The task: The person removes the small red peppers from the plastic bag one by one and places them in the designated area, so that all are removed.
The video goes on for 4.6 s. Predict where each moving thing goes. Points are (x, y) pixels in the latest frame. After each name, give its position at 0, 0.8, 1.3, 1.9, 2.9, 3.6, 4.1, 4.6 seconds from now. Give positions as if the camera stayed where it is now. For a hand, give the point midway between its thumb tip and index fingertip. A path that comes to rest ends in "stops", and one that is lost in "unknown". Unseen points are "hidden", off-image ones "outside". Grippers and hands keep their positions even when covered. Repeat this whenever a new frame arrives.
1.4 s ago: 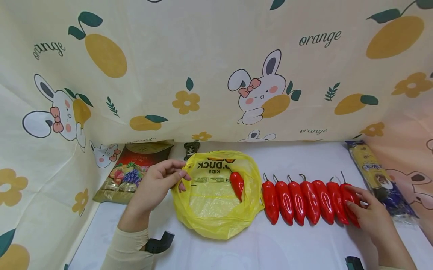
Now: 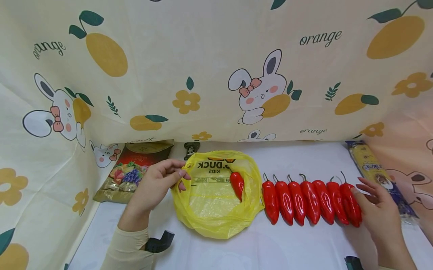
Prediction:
small red pepper: (237, 184) (237, 184) (237, 184) (237, 184) (236, 181) (229, 188) (223, 199) (220, 196)
right hand: (361, 180) (306, 183) (277, 187) (253, 179) (227, 174) (221, 182) (223, 196) (217, 193)

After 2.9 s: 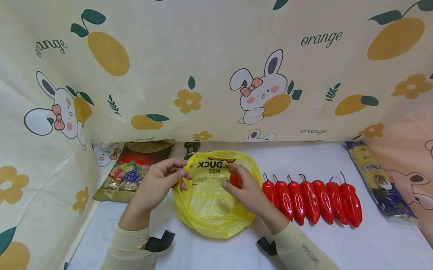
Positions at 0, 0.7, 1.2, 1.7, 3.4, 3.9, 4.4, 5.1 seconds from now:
small red pepper: (236, 181) (229, 188) (223, 198) (220, 195) (248, 198) (270, 195) (294, 193) (340, 193)
right hand: (227, 173) (222, 181) (223, 195) (217, 192) (249, 187) (272, 184) (297, 182) (343, 178)

